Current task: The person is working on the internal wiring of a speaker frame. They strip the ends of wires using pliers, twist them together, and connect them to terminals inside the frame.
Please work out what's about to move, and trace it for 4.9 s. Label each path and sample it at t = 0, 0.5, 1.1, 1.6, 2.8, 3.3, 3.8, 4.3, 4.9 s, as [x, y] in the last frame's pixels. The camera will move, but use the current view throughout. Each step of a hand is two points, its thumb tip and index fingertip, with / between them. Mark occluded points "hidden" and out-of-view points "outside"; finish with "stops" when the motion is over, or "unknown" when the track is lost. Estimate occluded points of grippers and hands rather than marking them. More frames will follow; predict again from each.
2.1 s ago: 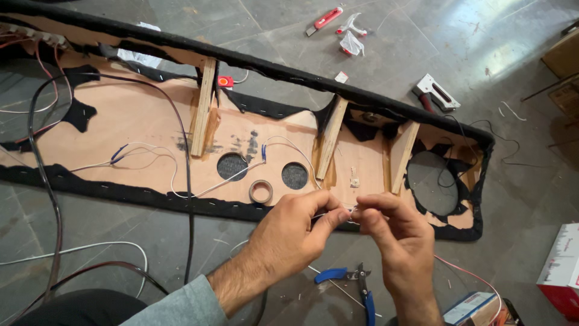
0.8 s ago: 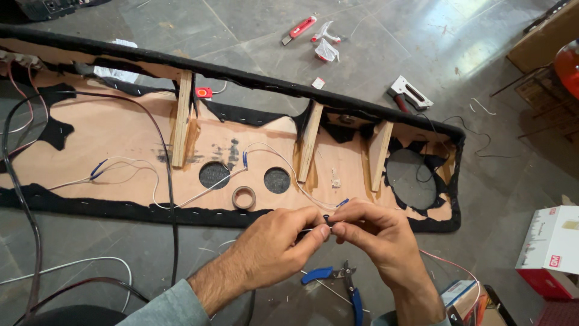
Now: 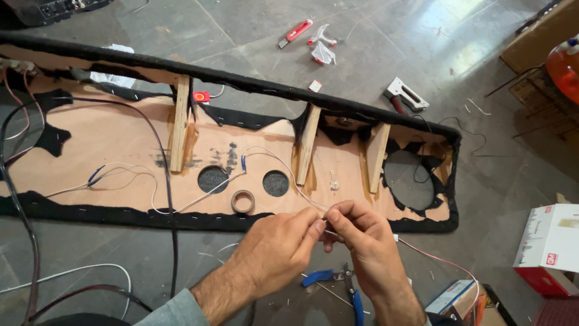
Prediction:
staple gun with red handle: [405, 96] [405, 96] [405, 96] [414, 97] [506, 199] [499, 243] stops
dark speaker cable: [173, 208] [185, 216] [180, 205] [369, 214] [373, 198] [376, 193] [377, 187] [388, 184] [376, 194]
left hand: [321, 225]/[319, 229] [319, 227]/[315, 225] [348, 238]/[345, 239] [349, 226]/[344, 221] [364, 203]/[358, 205] [369, 197]/[363, 200] [373, 195]/[365, 195] [374, 203]/[374, 196] [380, 197]/[376, 192]
right hand: [335, 213]/[327, 217] [332, 218]/[322, 216] [402, 214]/[398, 216] [429, 110]/[435, 109] [480, 208]/[496, 206] [433, 229]/[442, 229] [374, 185]/[371, 191] [382, 187]/[383, 192] [379, 187]/[383, 194]

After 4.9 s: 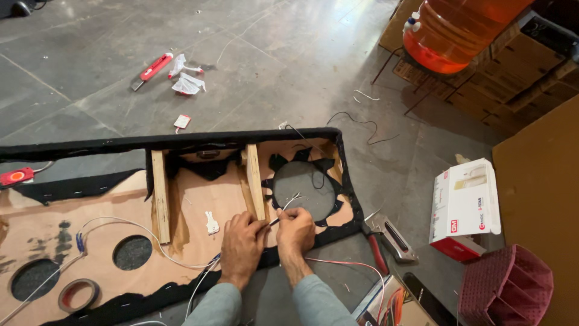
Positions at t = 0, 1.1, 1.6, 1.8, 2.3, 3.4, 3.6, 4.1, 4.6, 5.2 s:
staple gun with red handle: [387, 240] [385, 231] [293, 218] [289, 215] [289, 214] [410, 244] [396, 257] [405, 261] stops
dark speaker cable: [271, 223] [276, 221] [221, 265] [220, 265] [220, 263] [278, 224] [254, 237] [206, 273] [181, 276] [171, 283]
left hand: [270, 228]/[266, 223] [268, 231]/[267, 228] [275, 230]/[273, 227] [273, 229]/[270, 226] [271, 227]/[270, 225] [269, 236]/[267, 227] [228, 258]/[228, 246] [185, 308]/[184, 280] [176, 288]/[165, 286] [165, 300]/[161, 284]
right hand: [278, 211]/[286, 217] [390, 249]/[395, 239] [316, 222]/[311, 216] [312, 213]/[305, 212] [310, 220]/[305, 213] [398, 255]/[420, 252] [382, 247]/[401, 233] [256, 292]/[264, 276] [246, 301]/[253, 285] [233, 318]/[237, 303]

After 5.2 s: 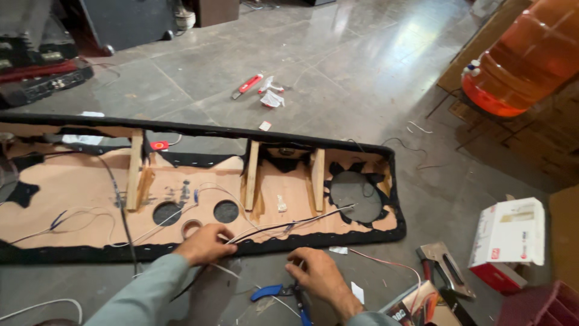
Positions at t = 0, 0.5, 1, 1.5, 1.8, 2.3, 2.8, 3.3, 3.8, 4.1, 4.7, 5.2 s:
dark speaker cable: [240, 238] [206, 249] [189, 220] [191, 220] [190, 224] [192, 224] [193, 216] [193, 220] [192, 223] [192, 222] [199, 204] [208, 184]
left hand: [235, 249]/[232, 238] [193, 257]/[196, 257] [179, 223]/[184, 218] [178, 220]/[183, 214] [174, 225]/[186, 219] [182, 225]/[186, 218] [186, 216]/[188, 211] [183, 220]/[187, 217] [183, 228]/[184, 222] [182, 225]/[183, 220] [194, 208]/[193, 198] [202, 183]/[200, 182]
right hand: [287, 268]/[290, 261] [288, 266]/[292, 261] [286, 262]/[289, 258] [261, 250]/[260, 233] [245, 249]/[244, 231] [237, 249]/[237, 227] [235, 249]/[237, 228] [231, 252]/[237, 230] [211, 249]/[218, 223] [207, 251]/[215, 223] [230, 234]/[234, 222] [234, 211]/[241, 213]

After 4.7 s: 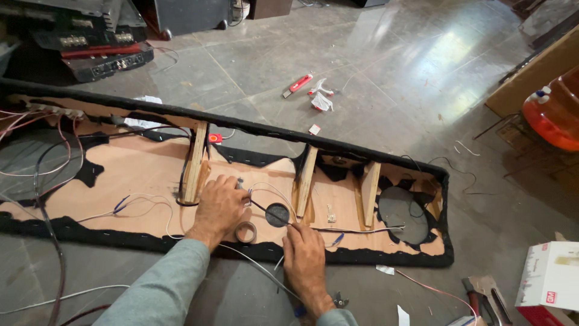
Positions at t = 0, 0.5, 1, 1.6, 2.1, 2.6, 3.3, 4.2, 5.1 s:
dark speaker cable: [255, 204] [263, 183] [269, 182] [270, 187] [271, 185] [269, 184] [267, 184] [244, 184] [219, 185]
left hand: [249, 207]/[248, 197] [257, 182]/[254, 181] [260, 180]/[256, 180] [259, 186]/[260, 183] [263, 185]/[261, 182] [257, 184]/[259, 182] [260, 185]/[261, 184] [231, 182]/[229, 182] [214, 190]/[210, 186]
right hand: [285, 238]/[289, 226] [287, 214]/[294, 217] [291, 205]/[306, 201] [290, 212]/[295, 211] [316, 236]/[321, 236] [265, 219]/[270, 202] [259, 208]/[267, 185] [252, 202]/[257, 183] [219, 212]/[217, 186]

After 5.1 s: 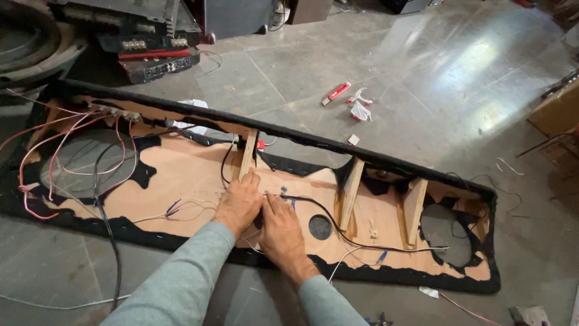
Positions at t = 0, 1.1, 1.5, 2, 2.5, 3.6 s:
dark speaker cable: [264, 194] [232, 225] [233, 234] [216, 218] [218, 224] [227, 231]
left hand: [258, 199]/[254, 194] [213, 246]/[205, 253] [220, 254]/[206, 256] [163, 189]/[165, 183] [196, 149]/[198, 143] [210, 143]/[212, 144]
right hand: [266, 222]/[265, 196] [248, 214]/[252, 210] [232, 220]/[260, 202] [229, 219]/[261, 205] [231, 219]/[259, 211] [234, 223]/[261, 214]

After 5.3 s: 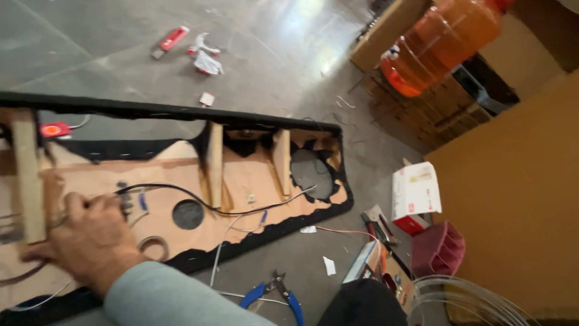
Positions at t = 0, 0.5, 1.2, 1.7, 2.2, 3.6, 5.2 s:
blue-handled wire stripper pliers: [274, 292] [274, 292] [254, 280] hidden hidden outside hidden
dark speaker cable: hidden hidden [44, 259] [29, 272] [13, 279] outside outside
right hand: [21, 262]/[57, 216] [56, 242]/[82, 213] [270, 287]/[279, 276] unknown

